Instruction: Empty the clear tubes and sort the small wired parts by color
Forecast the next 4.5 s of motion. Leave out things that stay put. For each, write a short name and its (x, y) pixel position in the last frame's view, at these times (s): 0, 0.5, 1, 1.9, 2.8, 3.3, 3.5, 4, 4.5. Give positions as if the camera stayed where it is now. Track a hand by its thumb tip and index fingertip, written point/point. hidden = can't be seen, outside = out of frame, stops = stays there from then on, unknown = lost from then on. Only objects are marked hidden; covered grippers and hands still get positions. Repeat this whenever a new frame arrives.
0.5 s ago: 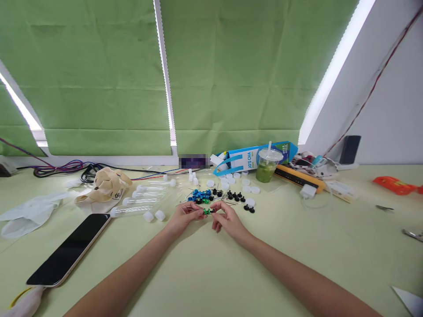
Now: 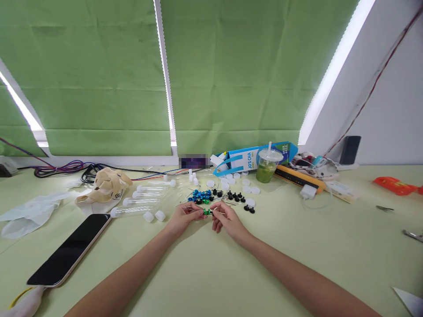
small green and black wired part: (206, 212) (206, 211) (206, 211) (207, 212) (206, 213) (207, 213) (207, 214) (208, 218) (211, 236)
left hand: (203, 212)/(200, 213) (202, 210)/(199, 212) (202, 210)/(199, 212) (203, 211)/(200, 212) (203, 211)/(200, 212) (203, 212)/(200, 213) (203, 212)/(200, 214) (206, 220)/(200, 218) (207, 240)/(202, 234)
right hand: (214, 210)/(211, 209) (212, 213)/(213, 209) (212, 211)/(213, 211) (210, 216)/(209, 209) (211, 215)/(210, 211) (210, 215)/(210, 212) (211, 215)/(210, 213) (212, 219)/(213, 215) (216, 237)/(217, 231)

